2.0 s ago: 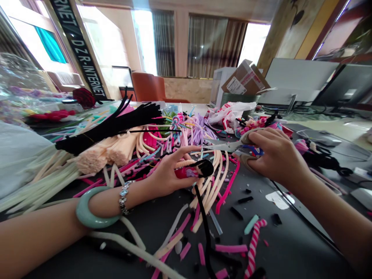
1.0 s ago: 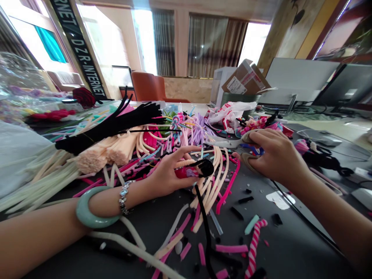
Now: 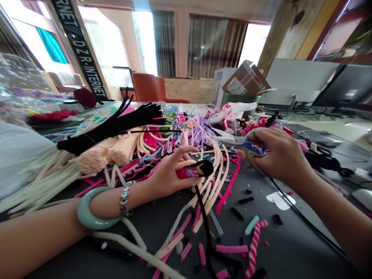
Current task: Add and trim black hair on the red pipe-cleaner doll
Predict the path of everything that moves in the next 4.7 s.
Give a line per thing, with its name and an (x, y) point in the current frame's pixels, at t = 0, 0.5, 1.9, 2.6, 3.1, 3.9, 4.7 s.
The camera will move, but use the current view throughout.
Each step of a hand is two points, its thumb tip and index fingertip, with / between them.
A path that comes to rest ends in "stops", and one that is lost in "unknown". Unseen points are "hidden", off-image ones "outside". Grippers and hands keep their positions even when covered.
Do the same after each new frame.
scissors with grey handles: (239, 140) (235, 146) (224, 156) (222, 159) (221, 156) (217, 157) (234, 143)
left hand: (198, 178)/(198, 152) (195, 171)/(195, 155) (187, 159)/(189, 161) (191, 163)/(191, 164) (191, 162)/(190, 163) (184, 160)/(184, 162) (184, 153)/(189, 162)
right hand: (246, 149)/(250, 145) (247, 154)/(246, 148) (234, 161)/(237, 155) (235, 163)/(233, 156) (235, 159)/(237, 153) (239, 153)/(235, 149) (251, 145)/(249, 139)

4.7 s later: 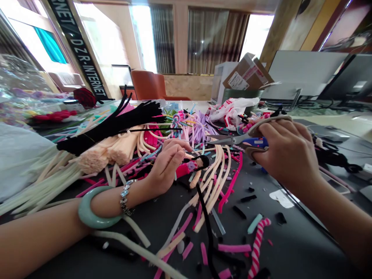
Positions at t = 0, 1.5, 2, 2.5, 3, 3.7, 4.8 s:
scissors with grey handles: (236, 140) (230, 150) (231, 151) (235, 144) (231, 147) (230, 151) (232, 152)
left hand: (183, 151)/(189, 161) (190, 168)/(194, 156) (187, 162)/(194, 154) (189, 161)/(196, 153) (188, 158)/(195, 153) (184, 159)/(195, 155) (189, 160)/(196, 156)
right hand: (253, 142)/(252, 136) (244, 154)/(240, 145) (249, 150)/(246, 144) (245, 149)/(251, 140) (244, 152)/(248, 143) (246, 153)/(246, 145) (248, 150)/(249, 146)

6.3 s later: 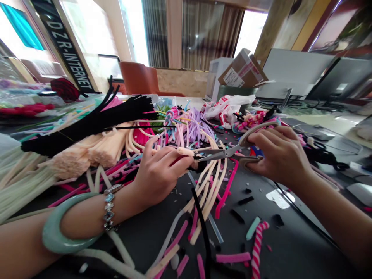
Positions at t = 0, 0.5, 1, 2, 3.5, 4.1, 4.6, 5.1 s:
red pipe-cleaner doll with black hair: (188, 164) (188, 164) (187, 164) (186, 161) (184, 156) stops
scissors with grey handles: (230, 152) (230, 151) (231, 152) (235, 144) (235, 145) (238, 148) stops
left hand: (181, 163)/(192, 163) (182, 163)/(192, 162) (182, 163)/(191, 162) (184, 163)/(189, 155) (180, 161)/(196, 150) (182, 163)/(198, 157) (181, 163)/(199, 155) (183, 162)/(199, 153)
right hand: (246, 152)/(249, 147) (248, 151)/(248, 147) (248, 152)/(247, 146) (246, 151)/(246, 141) (243, 152)/(245, 144) (254, 150)/(253, 144) (255, 149)/(255, 145) (251, 150)/(252, 147)

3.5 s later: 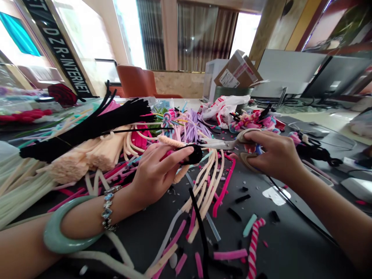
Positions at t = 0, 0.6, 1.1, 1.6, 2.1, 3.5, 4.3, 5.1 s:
scissors with grey handles: (230, 145) (233, 148) (233, 147) (230, 149) (231, 149) (230, 153) (234, 159) (251, 145)
right hand: (238, 151)/(240, 143) (248, 148)/(247, 143) (249, 148)/(248, 144) (245, 149)/(246, 146) (247, 148)/(246, 145) (237, 158)/(239, 151) (231, 175)/(243, 173) (258, 167)/(256, 168)

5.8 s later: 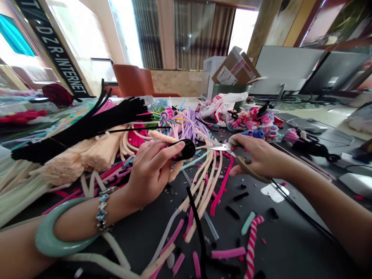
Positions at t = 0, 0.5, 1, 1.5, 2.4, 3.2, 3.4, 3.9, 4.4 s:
scissors with grey handles: (226, 147) (221, 155) (220, 158) (224, 155) (224, 156) (224, 159) (224, 158) (224, 162) (224, 165)
left hand: (170, 157)/(184, 146) (170, 158)/(181, 142) (173, 161)/(180, 141) (175, 161)/(183, 142) stops
right hand: (228, 169)/(231, 150) (229, 169)/(230, 154) (227, 170)/(230, 155) (229, 172)/(230, 155) (230, 175)/(231, 157) (230, 180)/(231, 161) (231, 179)/(229, 159) (232, 182)/(231, 163) (234, 188)/(230, 167)

